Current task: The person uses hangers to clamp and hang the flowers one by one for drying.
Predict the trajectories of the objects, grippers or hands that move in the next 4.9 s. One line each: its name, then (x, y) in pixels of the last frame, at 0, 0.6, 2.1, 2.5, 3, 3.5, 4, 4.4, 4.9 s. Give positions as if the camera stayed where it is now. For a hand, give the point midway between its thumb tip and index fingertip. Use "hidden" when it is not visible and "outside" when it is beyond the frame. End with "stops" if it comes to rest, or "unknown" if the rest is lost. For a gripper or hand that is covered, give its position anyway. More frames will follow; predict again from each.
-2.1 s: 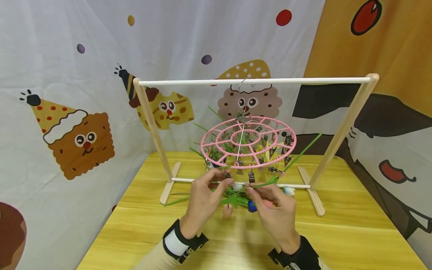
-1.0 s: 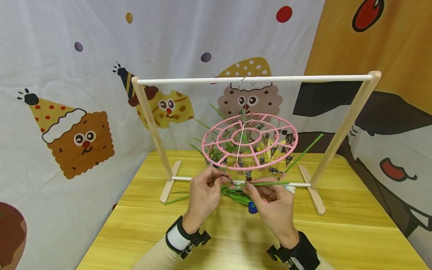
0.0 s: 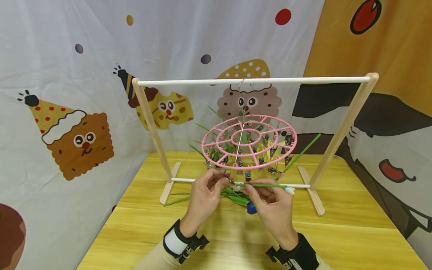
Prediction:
peach tulip with green stem: (241, 186) (236, 185) (211, 171) (211, 175) stops
pink tulip with green stem: hidden (242, 201) (242, 201) (242, 201) (242, 201) (242, 201) (243, 206) (246, 206) (258, 206)
left hand: (232, 178) (228, 175) (211, 166) (205, 171) (204, 184) (217, 202) (220, 207) (218, 205) (217, 204)
right hand: (251, 188) (247, 192) (265, 200) (261, 200) (252, 205) (251, 210) (254, 213) (266, 213) (282, 212)

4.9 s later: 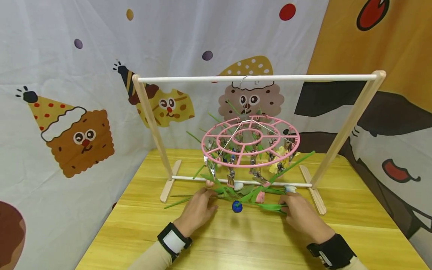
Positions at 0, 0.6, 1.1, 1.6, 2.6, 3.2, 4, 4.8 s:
pink tulip with green stem: (260, 205) (260, 208) (261, 210) (261, 211) (263, 209) (261, 202) (270, 199) (257, 191)
left hand: (218, 203) (224, 210) (226, 210) (227, 213) (228, 206) (237, 203) (245, 190) (243, 182)
right hand: (284, 211) (292, 213) (290, 213) (287, 216) (257, 213) (265, 208) (272, 201) (262, 193)

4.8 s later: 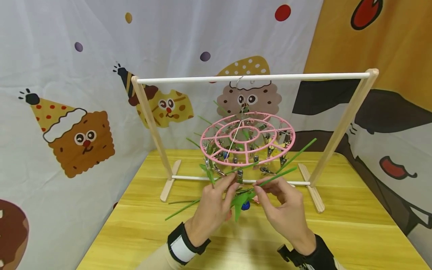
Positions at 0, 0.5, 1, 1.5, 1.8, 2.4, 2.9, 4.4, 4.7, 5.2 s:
pink tulip with green stem: (254, 187) (246, 187) (242, 186) (237, 184) (235, 184) (232, 182) (231, 182) (225, 175) stops
left hand: (241, 180) (237, 177) (237, 172) (232, 174) (230, 175) (229, 175) (230, 176) (212, 166) (205, 170) (198, 179)
right hand: (260, 190) (254, 190) (251, 190) (248, 189) (245, 189) (243, 189) (242, 188) (253, 202) stops

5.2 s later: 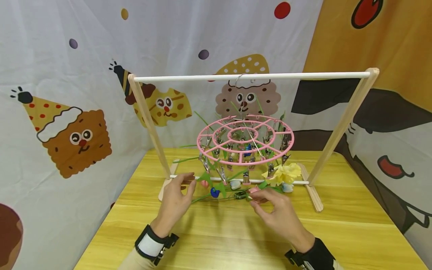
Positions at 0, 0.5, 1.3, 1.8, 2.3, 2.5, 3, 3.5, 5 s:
pale blue tulip with green stem: (213, 193) (213, 193) (213, 193) (217, 194) (221, 200) (223, 201) (226, 206) (231, 208) (244, 216)
pink rose with thin dark stem: (226, 199) (226, 199) (226, 200) (226, 200) (227, 204) (228, 204) (230, 207) (232, 209) (235, 211)
left hand: (196, 179) (197, 196) (197, 206) (201, 207) (205, 209) (206, 209) (212, 211) (217, 213) (231, 171)
right hand: (253, 202) (248, 203) (240, 206) (237, 204) (235, 202) (234, 201) (239, 208) (239, 211) (246, 221)

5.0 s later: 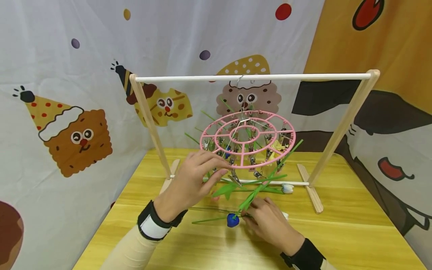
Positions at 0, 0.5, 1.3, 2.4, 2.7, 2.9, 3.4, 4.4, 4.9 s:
pale blue tulip with green stem: (244, 216) (246, 219) (248, 216) (258, 205) (259, 200) (260, 198) (258, 191) (255, 185) (251, 188)
left hand: (231, 171) (229, 170) (217, 164) (209, 157) (200, 152) (191, 153) (214, 182) (239, 175) (237, 170)
right hand: (246, 221) (250, 223) (251, 217) (258, 209) (259, 204) (262, 203) (261, 197) (257, 192) (252, 193)

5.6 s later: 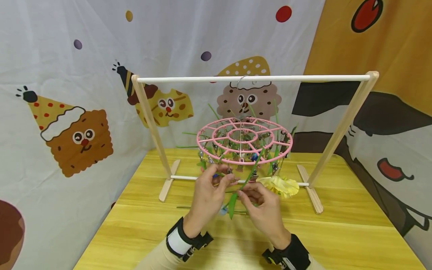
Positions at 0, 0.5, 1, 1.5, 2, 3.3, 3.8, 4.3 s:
pale blue tulip with green stem: (241, 188) (238, 188) (238, 186) (237, 185) (236, 186) (228, 178) (221, 176) (221, 176)
left hand: (235, 174) (235, 176) (233, 176) (233, 177) (234, 178) (224, 166) (219, 166) (210, 173)
right hand: (242, 193) (241, 191) (241, 190) (240, 190) (240, 190) (239, 201) (234, 209) (238, 215)

